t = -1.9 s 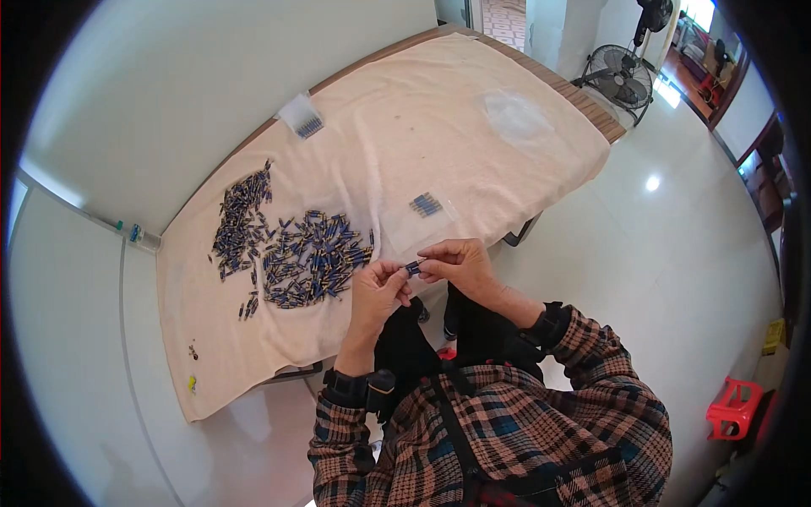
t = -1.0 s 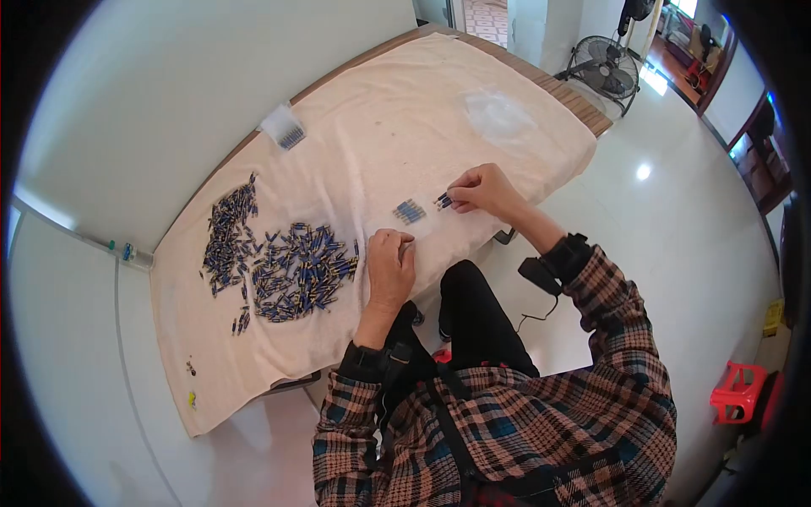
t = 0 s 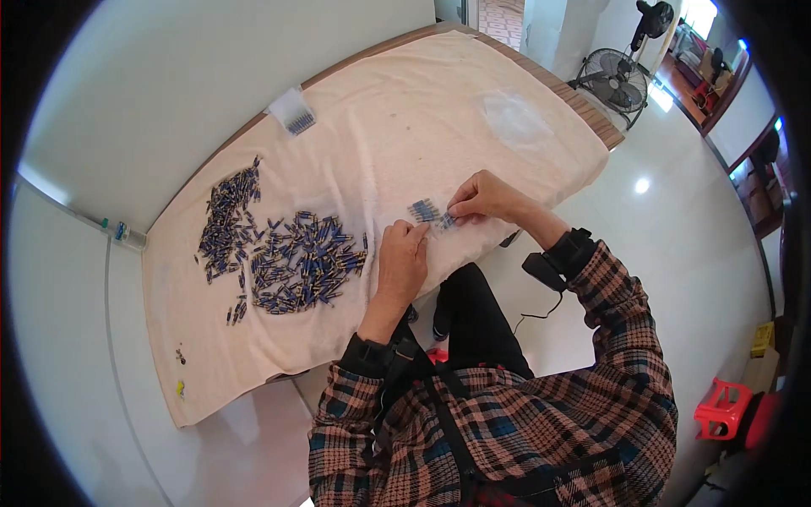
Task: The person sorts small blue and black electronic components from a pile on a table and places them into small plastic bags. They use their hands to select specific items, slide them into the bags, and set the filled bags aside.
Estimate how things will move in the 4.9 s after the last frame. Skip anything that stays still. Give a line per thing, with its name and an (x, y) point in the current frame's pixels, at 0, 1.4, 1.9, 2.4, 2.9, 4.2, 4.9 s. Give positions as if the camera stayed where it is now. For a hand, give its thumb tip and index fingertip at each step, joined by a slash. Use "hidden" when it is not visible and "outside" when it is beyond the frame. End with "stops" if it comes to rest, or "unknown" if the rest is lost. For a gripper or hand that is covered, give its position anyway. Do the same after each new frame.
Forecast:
single blue and black component: hidden hidden hidden hidden hidden (408, 268) (471, 226)
left hand: (421, 241)/(425, 226) (417, 247)/(423, 237) (418, 251)/(420, 238) (411, 246)/(405, 233) (412, 249)/(407, 238) (396, 266)/(393, 265) (449, 224)/(429, 225)
right hand: (454, 212)/(452, 212) (456, 224)/(446, 198) (451, 222)/(438, 190) (449, 223)/(440, 193) (449, 226)/(430, 190) (437, 257)/(431, 246) (485, 229)/(484, 224)

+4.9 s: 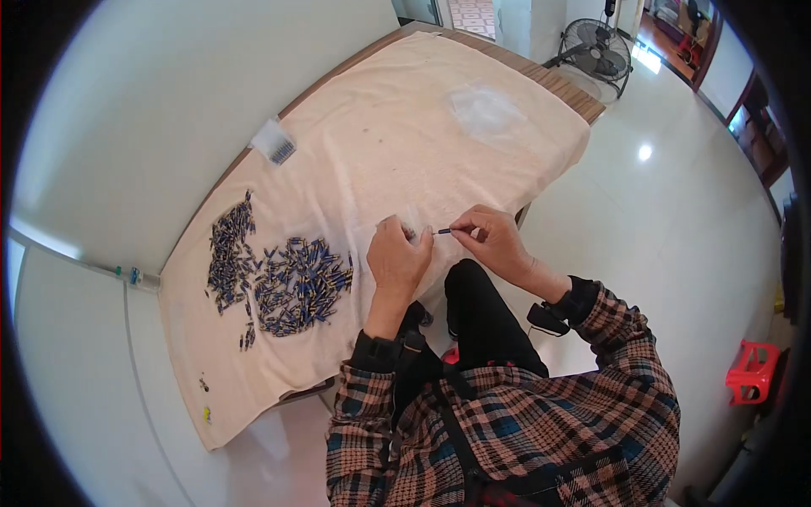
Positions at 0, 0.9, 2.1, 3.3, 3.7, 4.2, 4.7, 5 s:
clear plastic bag with a row of components: (411, 232) (399, 231) (397, 236) (394, 252) (389, 256) (386, 266) (380, 266) (382, 258)
single blue and black component: (444, 231) (424, 234) hidden hidden hidden hidden hidden hidden
left hand: (425, 231)/(406, 235) (405, 233)/(402, 239) (383, 225)/(379, 216) (375, 240)/(376, 241) (370, 239)/(371, 241) (369, 246)/(368, 249) (366, 249)/(366, 252) (369, 252)/(365, 245)
right hand: (458, 232)/(457, 227) (438, 233)/(439, 230) (421, 248)/(423, 241) (409, 232)/(407, 227) (408, 232)/(406, 228) (410, 252)/(407, 251) (403, 265)/(402, 261) (390, 244)/(390, 240)

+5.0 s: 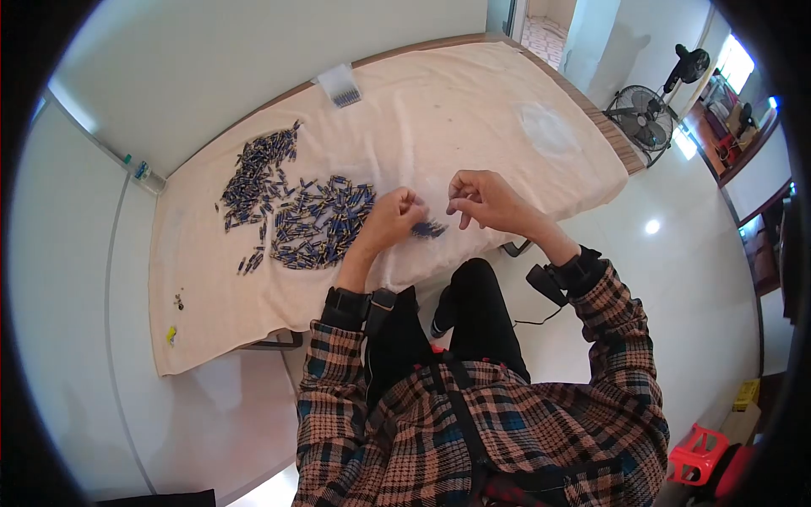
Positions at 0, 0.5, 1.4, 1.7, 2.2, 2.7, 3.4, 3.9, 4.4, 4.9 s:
clear plastic bag with a row of components: (430, 221) (426, 210) (410, 164) (356, 107) (343, 93) stops
empty clear plastic bag: hidden hidden hidden hidden hidden hidden (537, 187) (469, 249) (438, 274) (437, 274)
left hand: (426, 209)/(421, 202) (430, 228)/(428, 209) (417, 201)/(410, 188) (418, 210)/(410, 191) (416, 214)/(415, 192) (421, 221)/(424, 209) (420, 218)/(420, 209) (443, 246)/(442, 236) (430, 286)/(431, 283) (454, 267)/(447, 274)
right hand: (456, 204)/(457, 201) (446, 198)/(447, 196) (408, 128)/(408, 126) (351, 84)/(352, 82) (338, 76)/(334, 67) (463, 171)/(458, 166) (544, 199)/(547, 194) (494, 240)/(480, 228) (464, 253)/(454, 236) (450, 294)/(453, 276)

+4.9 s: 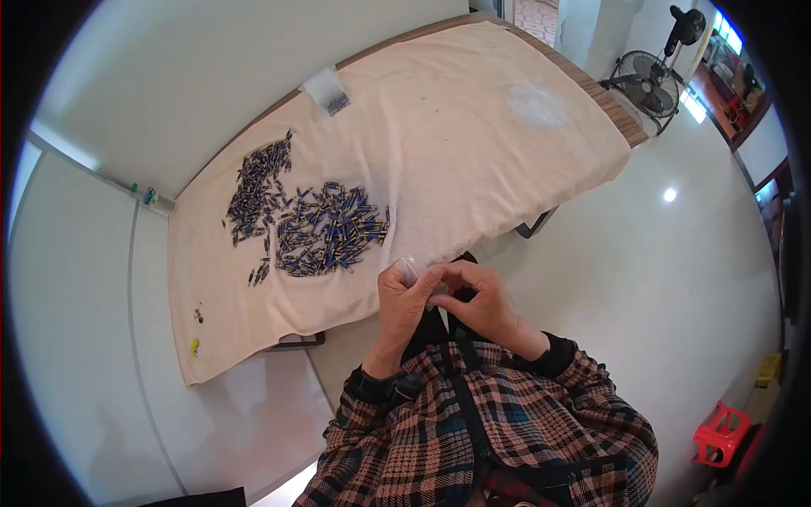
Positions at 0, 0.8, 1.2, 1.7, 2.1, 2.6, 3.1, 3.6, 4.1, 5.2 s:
empty clear plastic bag: (422, 276) (426, 276) (458, 275) (452, 258) (432, 240) (463, 244) (447, 263) (424, 212) (436, 190) (435, 191)
left hand: (438, 268)/(434, 275) (418, 263)/(409, 280) (454, 275)/(444, 283) (439, 267)/(433, 269) (424, 246)/(416, 258) (456, 275)/(453, 270) (406, 249)/(411, 252) (387, 213)/(394, 218) (395, 221)/(391, 217) (418, 222)/(416, 214)
right hand: (436, 294)/(438, 276) (445, 271)/(450, 242) (454, 267)/(461, 235) (456, 253)/(462, 235) (451, 282)/(447, 256) (445, 270)/(454, 214) (448, 272)/(435, 240) (453, 200)/(451, 195) (457, 177)/(458, 176) (641, 151)/(648, 156)

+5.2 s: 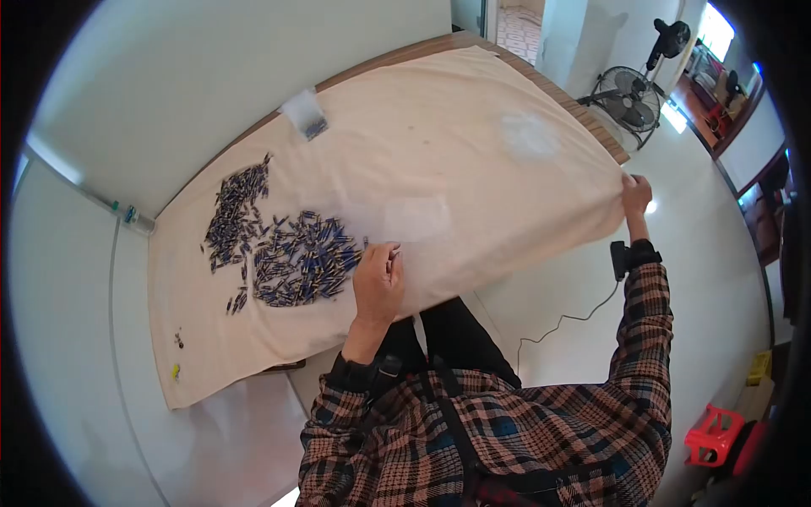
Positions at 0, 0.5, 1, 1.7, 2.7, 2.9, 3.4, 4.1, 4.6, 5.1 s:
left hand: (394, 256)/(392, 247) (389, 267)/(388, 259) (359, 293)/(356, 285) (339, 269)/(330, 251) (357, 270)/(359, 258) (325, 266)/(324, 252) (294, 275)/(276, 254) (303, 269)/(291, 256) (298, 248)/(298, 247) (298, 258)/(301, 262)
right hand: (623, 172)/(630, 176) (597, 160)/(606, 158) (425, 213)/(428, 194) (410, 202)/(412, 174) (417, 206)/(416, 179) (419, 217)/(419, 183) (342, 248)/(328, 215) (308, 259)/(297, 245) (314, 246)/(314, 236) (320, 242)/(325, 245)

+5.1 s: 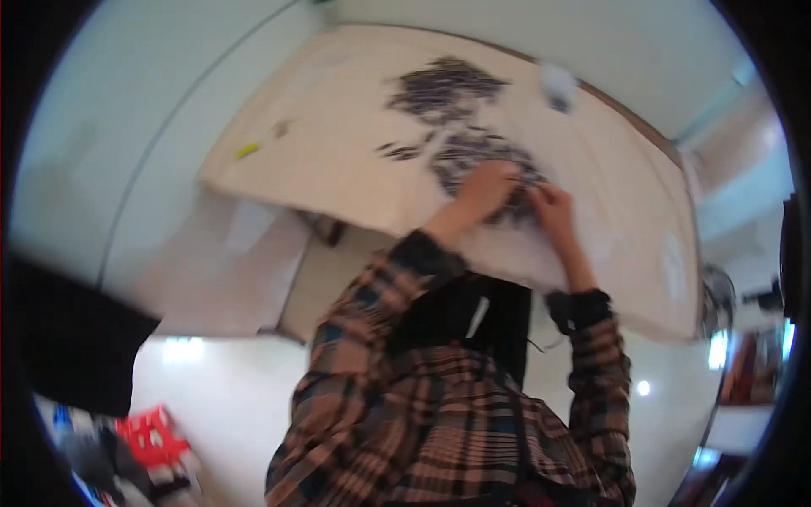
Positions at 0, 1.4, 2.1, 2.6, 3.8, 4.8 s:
small bunch of blue and black components: hidden (547, 197) (553, 206) (542, 201) (539, 198) (568, 216)
left hand: (516, 183)/(510, 186) (539, 198)/(536, 199) (534, 194)/(531, 195) (536, 195)/(533, 193) (537, 194)/(540, 196) (566, 204)/(563, 204)
right hand: (531, 188)/(528, 193) (555, 196)/(545, 195) (559, 202)/(553, 194) (543, 207)/(543, 200) (539, 206)/(535, 210) (571, 226)/(570, 212)

